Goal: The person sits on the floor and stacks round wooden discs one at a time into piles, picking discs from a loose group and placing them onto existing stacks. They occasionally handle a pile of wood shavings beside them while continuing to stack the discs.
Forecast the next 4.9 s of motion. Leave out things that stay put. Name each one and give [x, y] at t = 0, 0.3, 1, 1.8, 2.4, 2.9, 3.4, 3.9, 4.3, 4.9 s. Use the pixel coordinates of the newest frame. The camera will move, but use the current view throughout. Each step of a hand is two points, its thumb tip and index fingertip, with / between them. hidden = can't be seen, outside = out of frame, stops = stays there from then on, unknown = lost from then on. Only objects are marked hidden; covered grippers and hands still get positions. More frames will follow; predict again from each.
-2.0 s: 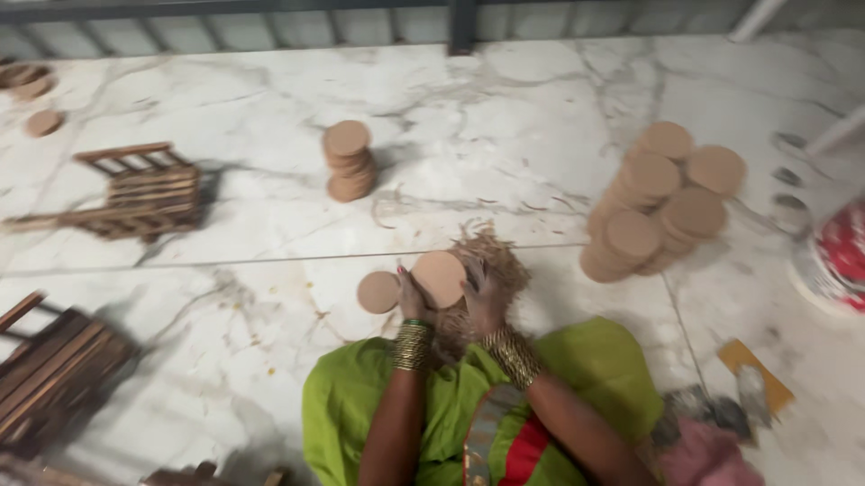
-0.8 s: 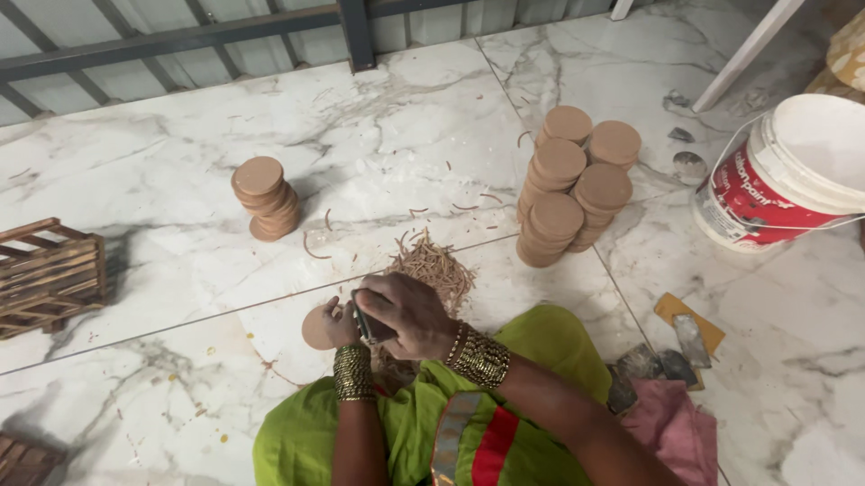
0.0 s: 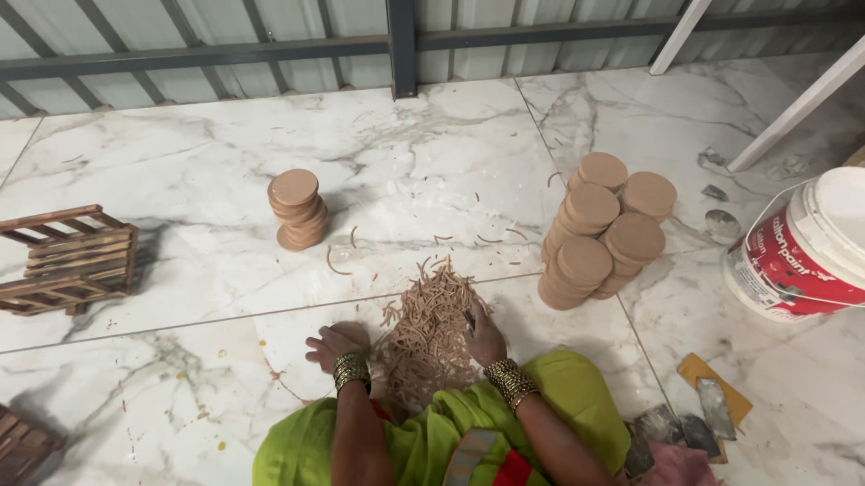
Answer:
round brown disc: [349, 337] [375, 309] [408, 308] [424, 313] [433, 323] [482, 310] [583, 270] stops
small grey scraping piece: [470, 321] [462, 307] hidden hidden [485, 341] [495, 344] [507, 326] [519, 309] [528, 296] [522, 296]
left hand: [350, 337]/[320, 325] [387, 292]/[363, 290] [386, 282]/[403, 290] [401, 304]/[398, 294] [407, 292]/[418, 314] [412, 311]/[430, 310] [422, 318]/[436, 316] [430, 323]/[441, 321] [433, 324]/[442, 325] [439, 325]/[446, 327]
right hand: [457, 325]/[471, 281] [443, 302]/[452, 280] [407, 312]/[416, 277] [438, 299]/[438, 277] [467, 314]/[460, 292] [494, 307]/[499, 297] [574, 283]/[592, 275] [568, 294]/[573, 278] [520, 299]/[519, 272] [512, 288]/[506, 276]

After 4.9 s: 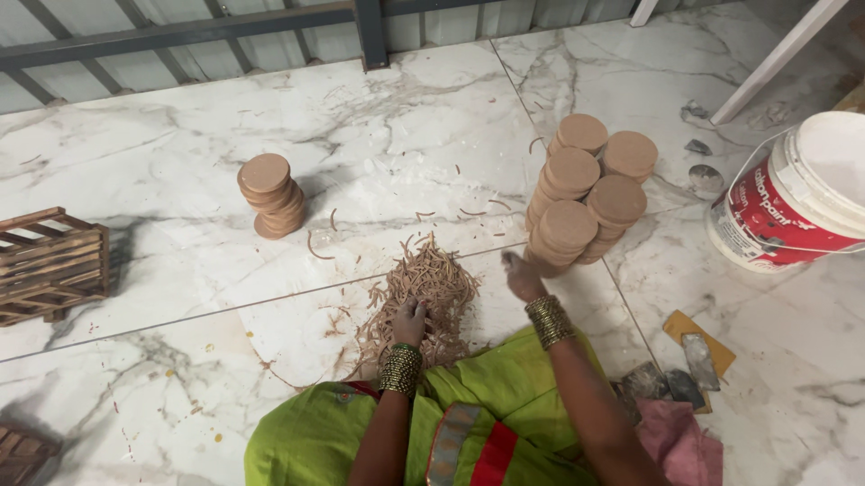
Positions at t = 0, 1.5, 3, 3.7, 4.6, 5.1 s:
stack of brown discs: [274, 200] [274, 200] [277, 196] [292, 265] [281, 348] [281, 348]
round brown disc: [265, 173] [265, 173] [270, 171] [285, 245] [277, 319] [333, 305]
small grey scraping piece: [508, 259] [479, 274] [482, 276] hidden hidden hidden
left hand: [426, 295]/[433, 296] [353, 247]/[332, 234] [304, 223]/[248, 194] [311, 294]/[263, 260] [319, 323]/[265, 275] [302, 286]/[311, 257]
right hand: [497, 252]/[491, 240] [471, 276]/[486, 254] [476, 280]/[492, 259] [467, 270]/[484, 248] [476, 266]/[478, 258] [443, 260]/[443, 249]

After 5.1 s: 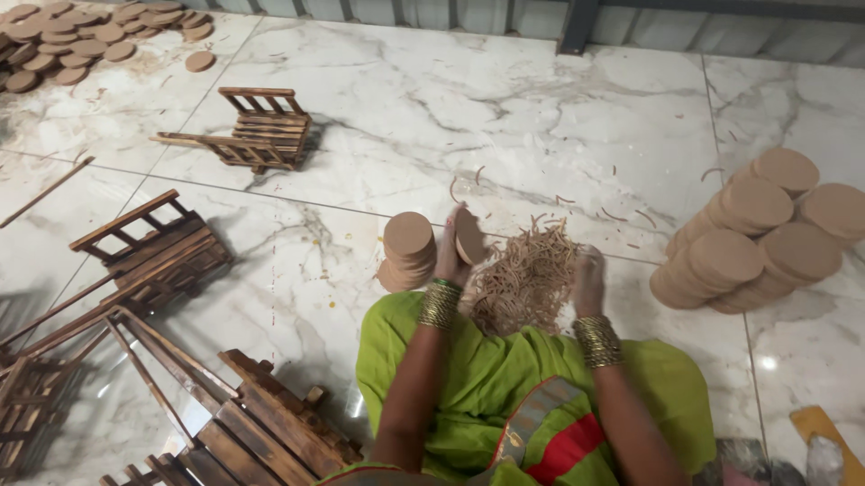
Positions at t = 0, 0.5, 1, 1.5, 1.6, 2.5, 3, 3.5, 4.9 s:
round brown disc: [468, 236] [484, 263] [467, 264] [559, 269] [629, 265] [727, 254] stops
round brown disc: [408, 232] [408, 232] [408, 232] [408, 232] [408, 232] [408, 232] [408, 232] [433, 236] [480, 260]
small grey scraping piece: hidden hidden hidden [575, 323] [628, 315] [672, 322] [646, 315] [615, 310] hidden
left hand: [451, 209]/[464, 191] [486, 238]/[493, 221] [452, 241]/[471, 232] [487, 245]/[497, 237] [497, 250]/[500, 239] [501, 259]/[503, 249] [437, 248]/[404, 201] [419, 213]/[432, 205] [463, 227]/[486, 244]
right hand: [582, 236]/[581, 229] [465, 242]/[473, 210] [465, 271]/[474, 248] [580, 272]/[575, 269] [641, 267]/[633, 262] [678, 274]/[675, 273] [641, 281]/[632, 286] [607, 266]/[607, 262] [472, 262]/[482, 242]

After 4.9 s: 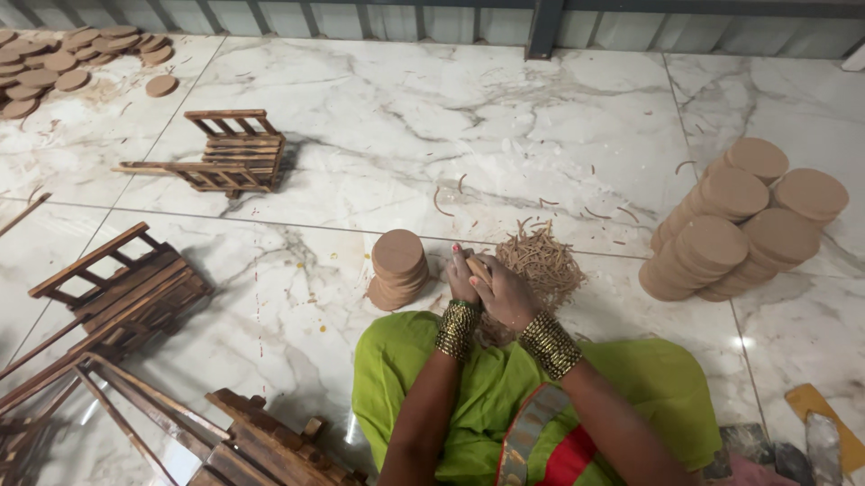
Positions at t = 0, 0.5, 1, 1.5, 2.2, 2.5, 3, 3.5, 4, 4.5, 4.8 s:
round brown disc: [477, 269] [475, 273] [603, 252] [727, 247] [720, 236] stops
round brown disc: [397, 251] [397, 251] [397, 251] [397, 251] [397, 251] [400, 248] [447, 267] [476, 274] [479, 262] [477, 282] [500, 298]
small grey scraping piece: hidden hidden [607, 305] [687, 300] [646, 287] [629, 282] hidden hidden hidden hidden hidden
left hand: [457, 237]/[480, 252] [437, 243]/[451, 239] [463, 249]/[468, 244] [471, 255]/[474, 249] [442, 254]/[418, 226] [424, 253]/[374, 223] [430, 236]/[451, 232] [466, 241]/[481, 243] [462, 240]/[477, 261] [489, 245]/[503, 247] [490, 245]/[493, 240]
right hand: [470, 272]/[478, 250] [489, 272]/[494, 260] [618, 253]/[598, 261] [693, 250]/[690, 249] [670, 251]/[672, 265] [604, 269]/[609, 278] [508, 239]/[500, 233] [472, 261]/[474, 247] [479, 262]/[488, 237] [459, 275]/[464, 238] [467, 256]/[459, 239]

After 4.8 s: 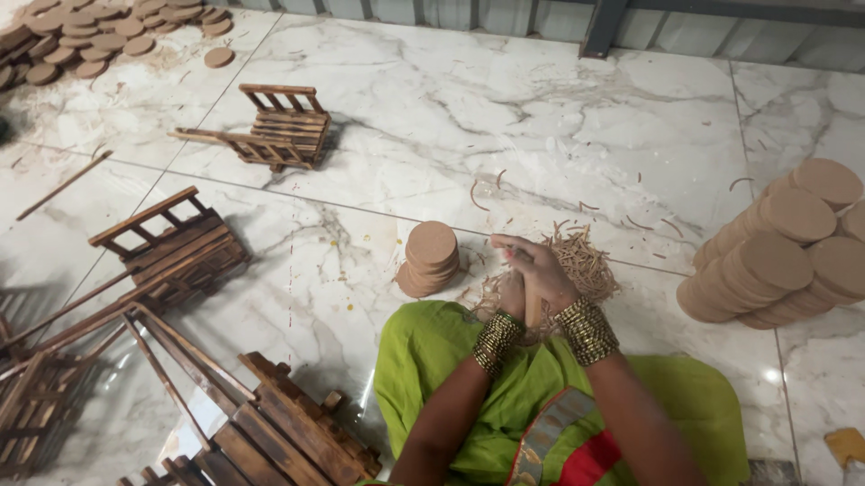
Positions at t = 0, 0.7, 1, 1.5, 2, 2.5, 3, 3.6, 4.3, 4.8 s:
round brown disc: [531, 300] [518, 274] [624, 268] [769, 264] [778, 264] stops
round brown disc: [431, 243] [431, 243] [431, 243] [431, 243] [431, 243] [431, 243] [438, 249] [493, 265] [475, 283] [598, 296]
small grey scraping piece: hidden hidden [626, 320] [740, 328] [698, 319] [660, 310] [625, 303] hidden hidden hidden
left hand: [526, 245]/[529, 240] [476, 244]/[497, 249] [525, 257]/[533, 256] [524, 261]/[530, 259] [524, 268]/[530, 265] [522, 262]/[527, 260] [461, 261]/[429, 214] [469, 239]/[493, 237] [472, 260]/[496, 244] [549, 289]/[540, 263]
right hand: [502, 253]/[495, 235] [528, 286]/[541, 277] [617, 289]/[622, 269] [755, 278]/[760, 276] [728, 260]/[750, 238] [731, 267]/[761, 247] [625, 302]/[622, 288] [560, 263]/[568, 252] [481, 289]/[482, 260] [617, 291]/[634, 281]

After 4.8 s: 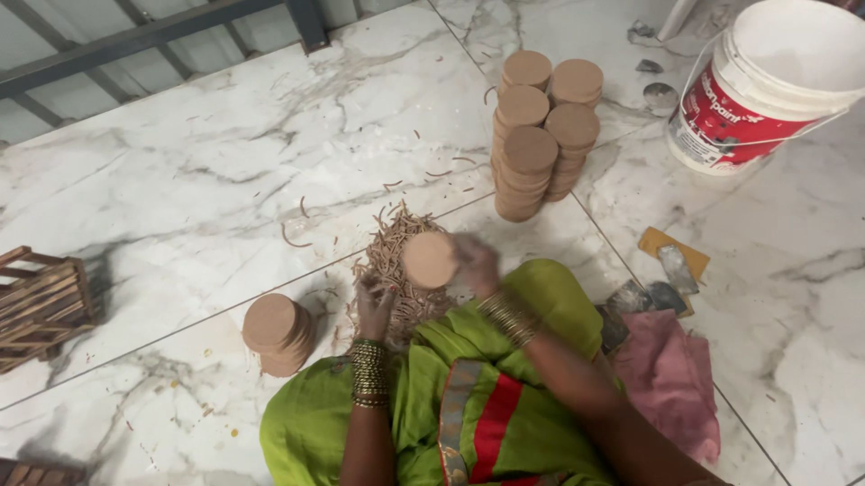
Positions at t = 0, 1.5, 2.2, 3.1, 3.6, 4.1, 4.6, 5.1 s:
round brown disc: [430, 259] [554, 219] [554, 219] [554, 219] [554, 219] hidden hidden hidden
round brown disc: [269, 321] [312, 304] [327, 304] [327, 318] [512, 220] [559, 220] stops
left hand: [394, 278]/[374, 260] [272, 287]/[291, 278] [309, 278]/[323, 259] [278, 295]/[288, 290] [317, 284]/[320, 272] [322, 286]/[323, 274] [328, 282]/[328, 271] [314, 300]/[249, 281]
right hand: [441, 244]/[449, 227] [421, 250]/[413, 243] [305, 303]/[288, 282] [346, 324]/[334, 295] [518, 219]/[521, 218] [570, 215]/[571, 224] [584, 220]/[574, 221] [555, 194]/[560, 189]

